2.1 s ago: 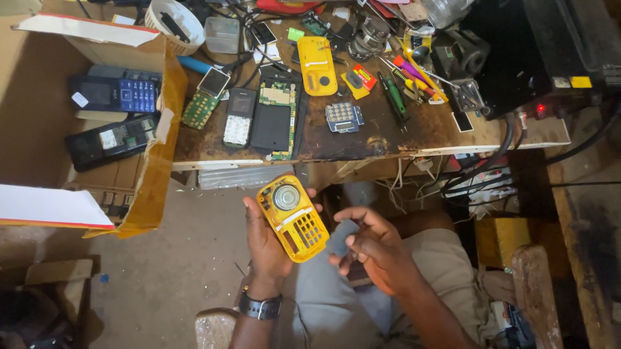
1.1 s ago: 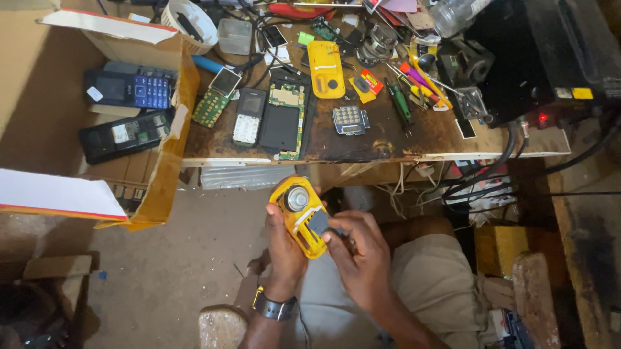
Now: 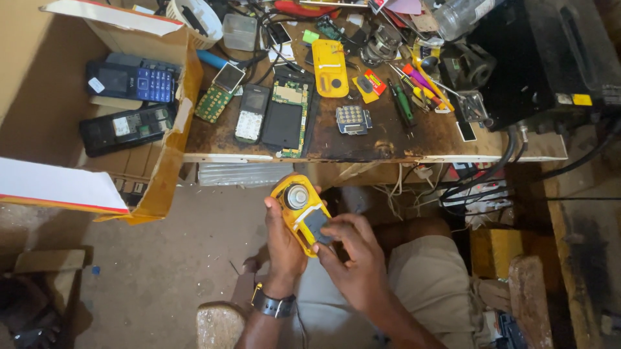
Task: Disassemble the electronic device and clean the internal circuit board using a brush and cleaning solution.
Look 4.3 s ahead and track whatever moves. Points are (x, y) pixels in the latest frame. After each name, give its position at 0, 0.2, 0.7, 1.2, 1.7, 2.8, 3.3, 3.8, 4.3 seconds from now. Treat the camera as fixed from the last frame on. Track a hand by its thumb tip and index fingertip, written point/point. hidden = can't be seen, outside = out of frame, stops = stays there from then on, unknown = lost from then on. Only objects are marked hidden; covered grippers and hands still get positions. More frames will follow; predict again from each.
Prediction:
yellow phone casing with round speaker: (303, 215) (301, 214) (307, 218) (308, 218) (306, 217) (329, 207) (400, 144) (411, 137) (445, 131)
gray rubber keypad: (317, 225) (315, 224) (319, 227) (320, 231) (319, 231) (343, 218) (408, 159) (419, 151) (454, 143)
left hand: (265, 202)/(297, 178) (260, 201)/(296, 177) (266, 203)/(302, 179) (265, 203)/(306, 178) (262, 201)/(308, 178) (281, 197)/(314, 180) (293, 189)/(315, 183) stops
right hand: (319, 246)/(323, 232) (318, 246)/(323, 231) (326, 244)/(320, 227) (333, 233)/(340, 220) (332, 229)/(332, 217) (361, 220)/(356, 222) (419, 163)/(418, 167) (431, 155)/(431, 160) (474, 150)/(474, 153)

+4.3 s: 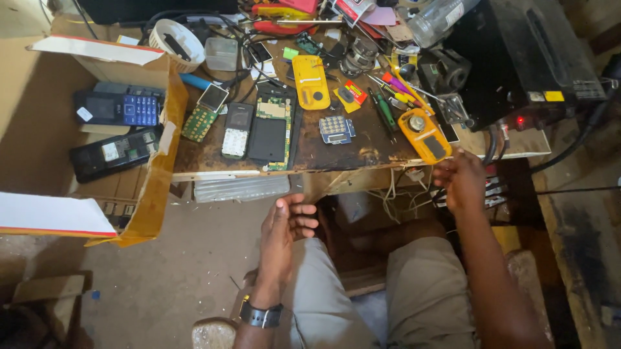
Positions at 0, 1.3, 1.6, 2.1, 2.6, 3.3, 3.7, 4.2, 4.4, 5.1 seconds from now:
blue keypad circuit board: (337, 130) (339, 138) (299, 228) (288, 232) (282, 228) (282, 226) (278, 231) stops
yellow toothbrush: (412, 91) (412, 91) (412, 91) (415, 79) (417, 68) (296, 261) (313, 236) (303, 248) (302, 250) (307, 250)
left hand: (278, 200)/(300, 197) (288, 203)/(305, 198) (259, 201)/(312, 196) (250, 201)/(298, 197) (234, 204)/(293, 197) (249, 204)/(293, 207) (242, 204)/(288, 207) (236, 206)/(287, 207) (234, 206)/(286, 208) (225, 210)/(285, 213)
right hand: (458, 151)/(459, 153) (342, 162)/(355, 127) (313, 247)/(310, 205) (412, 82)/(413, 85) (420, 88)/(423, 95) (319, 275)/(309, 266) (325, 263)/(315, 258) (312, 267)/(311, 270) (317, 262)/(310, 260) (322, 266)/(314, 268)

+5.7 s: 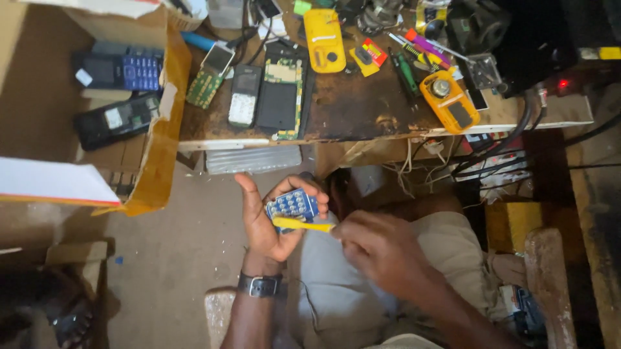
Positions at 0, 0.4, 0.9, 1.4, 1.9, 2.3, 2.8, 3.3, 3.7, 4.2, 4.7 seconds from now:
blue keypad circuit board: (292, 209) (294, 212) (291, 211) (287, 207) (281, 206) (278, 202) stops
yellow toothbrush: (326, 228) (335, 209) (340, 215) (338, 236) (318, 253) (334, 235) (334, 246) (331, 247) (325, 246) (345, 228) (328, 243)
left hand: (237, 176)/(311, 194) (242, 178)/(314, 196) (238, 177)/(311, 195) (233, 177)/(302, 188) (228, 181)/(292, 184) (225, 180)/(285, 182) (226, 180)/(286, 180) (225, 181)/(286, 179) (224, 182)/(284, 179) (225, 181)/(282, 178) (223, 184)/(282, 173)
right hand: (348, 238)/(339, 237) (355, 227)/(342, 225) (364, 229)/(350, 224) (350, 251)/(347, 238) (328, 266)/(326, 256) (339, 254)/(341, 241) (339, 261)/(342, 248) (334, 262)/(336, 249) (333, 259)/(332, 248) (353, 243)/(352, 233) (335, 257)/(334, 247)

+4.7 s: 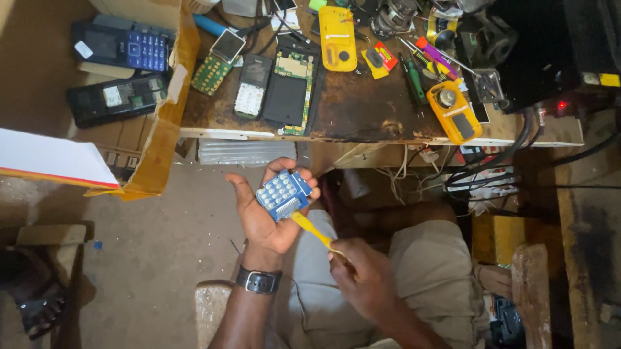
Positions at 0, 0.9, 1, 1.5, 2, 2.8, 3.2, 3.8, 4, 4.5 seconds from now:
blue keypad circuit board: (283, 195) (284, 195) (282, 195) (278, 196) (275, 195) (273, 194) (273, 196) (298, 201) stops
yellow toothbrush: (328, 242) (319, 249) (325, 242) (317, 247) (314, 248) (327, 231) (331, 224) (337, 197) stops
left hand: (228, 174)/(289, 168) (226, 174)/(288, 176) (224, 174)/(286, 177) (222, 176)/(282, 176) (217, 176)/(278, 176) (217, 177)/(275, 175) (217, 178)/(277, 177) (246, 176)/(305, 180) (244, 176)/(304, 179) (239, 178)/(305, 177)
right hand: (334, 257)/(334, 246) (328, 260)/(326, 256) (331, 257)/(328, 251) (330, 261)/(327, 253) (328, 258)/(323, 252) (335, 252)/(331, 243) (338, 243)/(338, 234) (328, 213)/(327, 219) stops

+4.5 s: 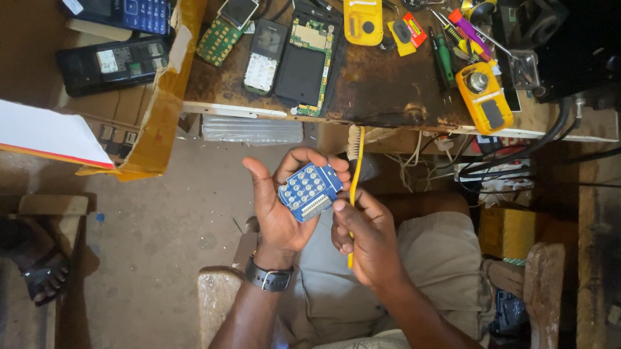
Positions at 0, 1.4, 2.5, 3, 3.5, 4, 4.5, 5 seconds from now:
blue keypad circuit board: (310, 192) (293, 178) (304, 180) (285, 175) (269, 171) stops
yellow toothbrush: (353, 192) (442, 96) (428, 67) stops
clear plastic bottle: hidden outside outside (412, 148) (362, 146) (360, 143) (359, 143) (354, 142)
left hand: (247, 163)/(320, 166) (240, 150)/(296, 149) (264, 151)/(310, 152) (228, 163)/(280, 149) (213, 166)/(258, 150) (216, 163)/(253, 147) stops
right hand: (339, 203)/(340, 213) (437, 61)/(451, 49) outside (419, 174)/(408, 118) (385, 157)/(353, 127) (384, 154)/(346, 123) (378, 147)/(346, 122) (378, 148)/(342, 124)

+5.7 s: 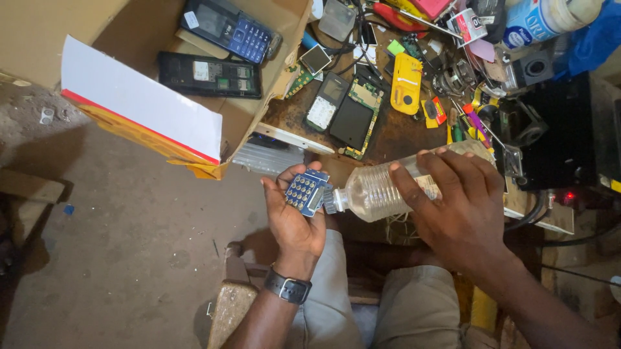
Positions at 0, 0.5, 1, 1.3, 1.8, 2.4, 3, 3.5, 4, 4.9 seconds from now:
blue keypad circuit board: (308, 192) (308, 192) (307, 192) (308, 191) (313, 194) (322, 192) (335, 184) (340, 180) (338, 181) (328, 177)
clear plastic bottle: (408, 185) (406, 187) (407, 186) (406, 190) (399, 204) (414, 190) (427, 186) (452, 154) (452, 148) (565, 104)
left hand: (263, 180)/(300, 170) (262, 180)/(301, 170) (261, 180)/(299, 170) (261, 179)/(300, 169) (266, 176)/(310, 166) (278, 181)/(316, 167) (330, 176)/(318, 151) (341, 184)/(319, 162) (338, 182)/(314, 165) (329, 179)/(306, 165)
right hand: (417, 187)/(394, 169) (413, 191)/(392, 173) (418, 202)/(396, 170) (413, 209)/(402, 165) (400, 221)/(401, 177) (423, 208)/(420, 167) (427, 202)/(435, 160) (457, 170)/(450, 134) (460, 163)/(444, 130) (516, 128)/(565, 94)

